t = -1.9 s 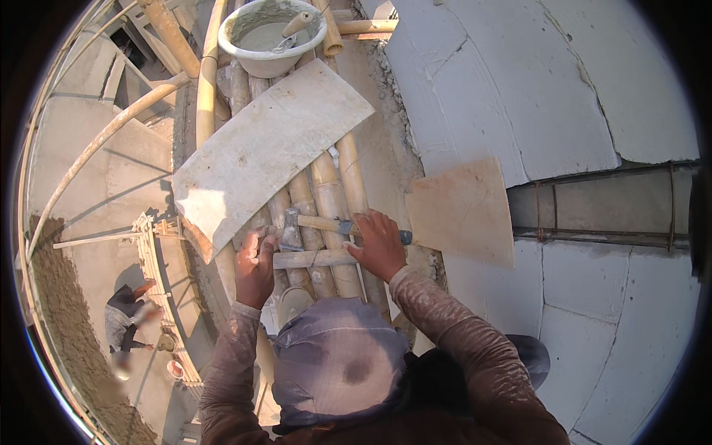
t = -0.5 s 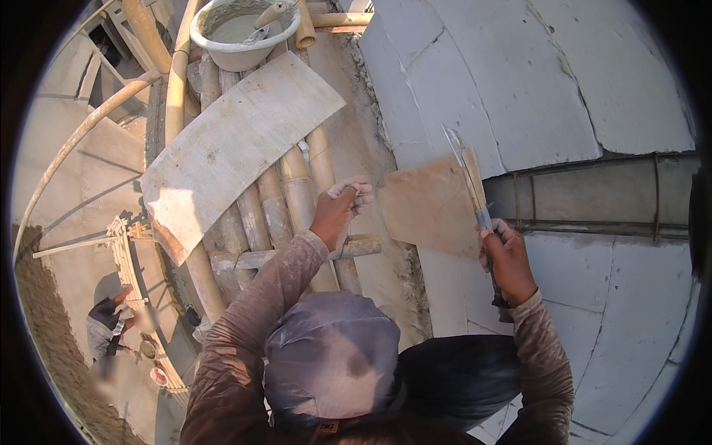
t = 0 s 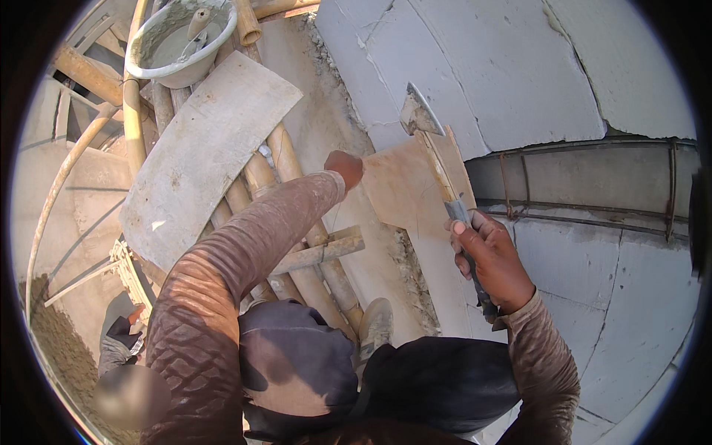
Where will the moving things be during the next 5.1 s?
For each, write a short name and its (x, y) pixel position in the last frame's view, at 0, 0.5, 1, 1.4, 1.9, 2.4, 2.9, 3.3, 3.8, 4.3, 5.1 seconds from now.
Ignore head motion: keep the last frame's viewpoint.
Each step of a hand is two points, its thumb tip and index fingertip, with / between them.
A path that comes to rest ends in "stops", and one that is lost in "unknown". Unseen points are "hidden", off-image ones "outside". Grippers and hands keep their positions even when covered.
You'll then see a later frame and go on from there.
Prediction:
hatchet with taped wooden handle: (451, 198) (470, 155) (446, 161) (443, 175) (434, 171) (431, 187) (386, 191) (397, 179) (388, 190) (401, 173) (404, 188)
single metal nail: (360, 184) (378, 176) (385, 170) (386, 170) (385, 173) (376, 166) hidden hidden hidden hidden hidden
left hand: (356, 152)/(361, 153) (371, 173)/(374, 169) (378, 166)/(380, 165) (377, 166)/(380, 166) (379, 167)/(383, 167) (374, 167)/(371, 172) (379, 165)/(375, 170) stops
right hand: (455, 225)/(456, 238) (460, 183)/(450, 193) (438, 192)/(437, 206) (436, 204)/(436, 217) (429, 198)/(431, 212) (453, 207)/(465, 196) (395, 193)/(398, 196) (406, 181)/(408, 184) (400, 190)/(402, 191) (406, 183)/(408, 187) (416, 189)/(417, 193)

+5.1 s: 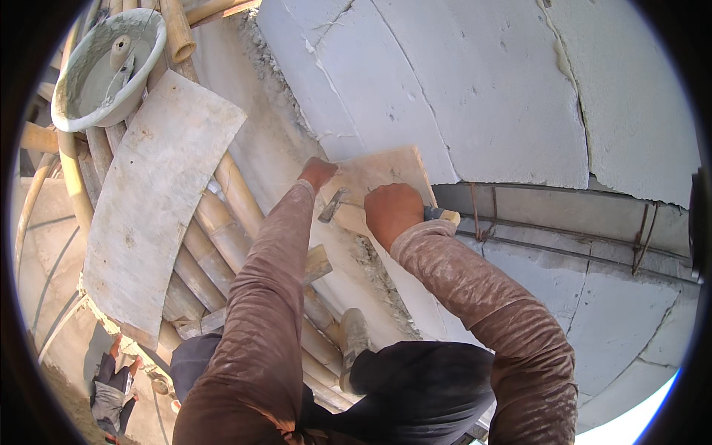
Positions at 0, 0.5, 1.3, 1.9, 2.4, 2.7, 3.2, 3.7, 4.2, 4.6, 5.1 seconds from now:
hatchet with taped wooden handle: (367, 208) (387, 193) (358, 201) (366, 186) (337, 190) (353, 183) (337, 180) (344, 181) (337, 202) (356, 182) (355, 184)
left hand: (339, 169)/(330, 173) (330, 199)/(336, 196) (390, 210)/(384, 199) (387, 208)/(388, 200) (385, 208)/(385, 192) (387, 207)/(387, 196) (377, 198)/(371, 194) (390, 202)/(386, 196) stops
right hand: (380, 209)/(381, 211) (401, 194)/(404, 194) (377, 215)/(383, 208) (377, 203)/(386, 195) (358, 204)/(372, 197) (368, 199)/(383, 193) (362, 197)/(372, 192) (356, 197)/(368, 191) (358, 206)/(369, 201) (359, 201)/(373, 194) (359, 209)/(371, 206)

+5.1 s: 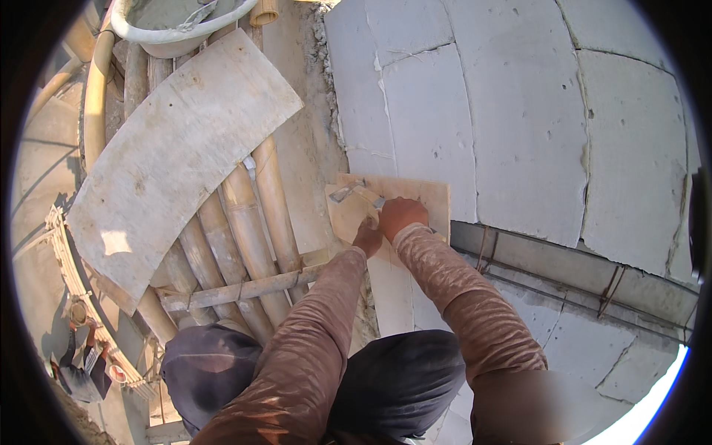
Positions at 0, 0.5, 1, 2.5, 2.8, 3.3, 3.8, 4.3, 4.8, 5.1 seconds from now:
hatchet with taped wooden handle: (377, 201) (382, 210) (436, 187) hidden hidden outside outside outside outside outside
left hand: (390, 228)/(384, 216) (381, 224)/(368, 218) (339, 199)/(343, 201) (389, 390)/(369, 395) (460, 382)/(439, 384) (503, 370)/(488, 356) (486, 381)/(476, 367) (473, 424)/(467, 415) (437, 439)/(434, 432) outside
right hand: (376, 225)/(386, 225) (393, 230)/(406, 239) (427, 244)/(432, 227) outside/(460, 431) outside/(420, 436) outside outside outside outside outside

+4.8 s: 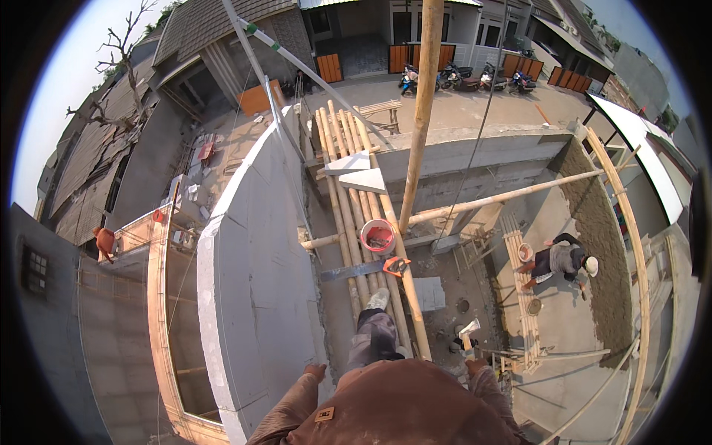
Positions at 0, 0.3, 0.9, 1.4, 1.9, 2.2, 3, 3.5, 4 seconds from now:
hatchet with taped wooden handle: (467, 344) (457, 333) (436, 311) (441, 321) (446, 330) (436, 340) (403, 330) (422, 337) hidden
left hand: (325, 363)/(325, 366) (331, 314)/(328, 314) (327, 300)/(323, 302) (321, 307)/(316, 308) (344, 279)/(342, 283) (367, 269)/(362, 275) (378, 249)/(374, 252) (396, 251)/(394, 252) (389, 256)/(386, 257)
right hand: (462, 361)/(468, 363) (456, 375)/(465, 378) (431, 331)/(435, 338) (450, 351)/(456, 356) (436, 339)/(440, 352) (422, 360)/(431, 369) (402, 342)/(409, 346) (421, 348)/(429, 353) (443, 329)/(449, 331)

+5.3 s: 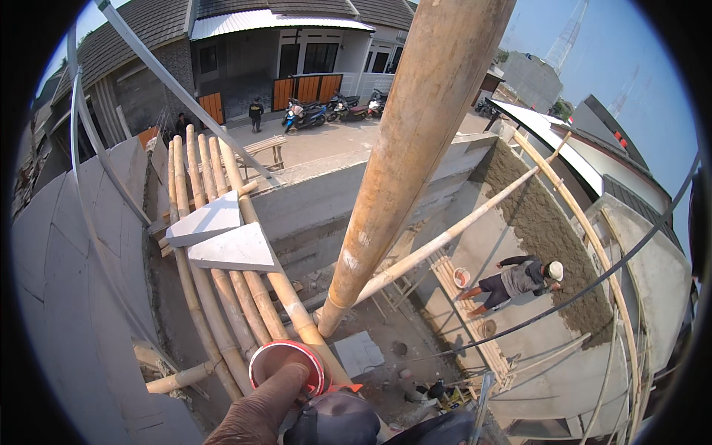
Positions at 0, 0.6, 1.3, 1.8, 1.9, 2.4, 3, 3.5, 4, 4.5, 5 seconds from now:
hatchet with taped wooden handle: (481, 414) (473, 426) (494, 432) (494, 434) (493, 434) (496, 435) (493, 428) (498, 433) (495, 430) (487, 417) (457, 422)
small bunch of nails: hidden hidden hidden hidden hidden hidden hidden hidden hidden (298, 375) (234, 349)
left hand: (304, 370)/(297, 367) (297, 362)/(289, 359) (280, 352)/(285, 358) (293, 369)/(288, 370) (293, 371)/(290, 370) (300, 375)/(300, 372) (304, 378)/(303, 375) (299, 378)/(299, 375) (302, 376)/(302, 373) (303, 381)/(297, 376) (234, 345)/(229, 356)
right hand: outside/(466, 444) outside/(478, 441) outside/(491, 443) outside/(493, 444) outside/(493, 443) outside outside/(484, 442) outside outside outside/(486, 438) outside/(473, 444)

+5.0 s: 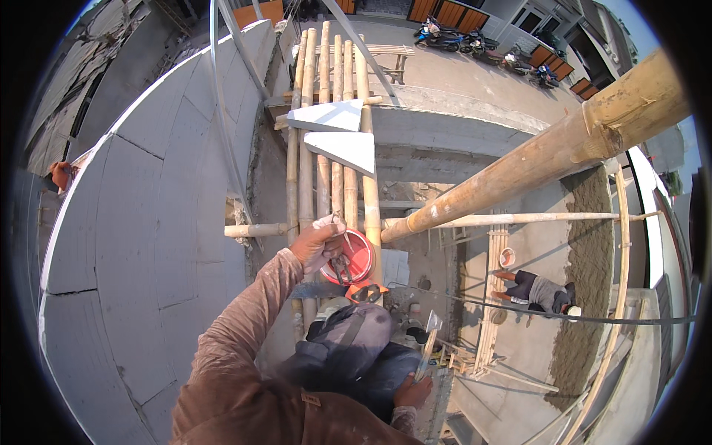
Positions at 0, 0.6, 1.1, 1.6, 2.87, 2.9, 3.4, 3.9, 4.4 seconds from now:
hatchet with taped wooden handle: (426, 354) (412, 382) (401, 403) (305, 437) outside outside outside outside outside
small bunch of nails: (339, 228) (433, 392) (485, 412) outside outside outside outside outside outside
left hand: (341, 226)/(333, 231) (444, 384)/(435, 389) (501, 397)/(490, 409) outside outside outside outside outside outside
right hand: (410, 375)/(423, 378) (397, 409)/(401, 402) (367, 415)/(369, 410) (279, 432)/(278, 432) outside outside outside outside outside

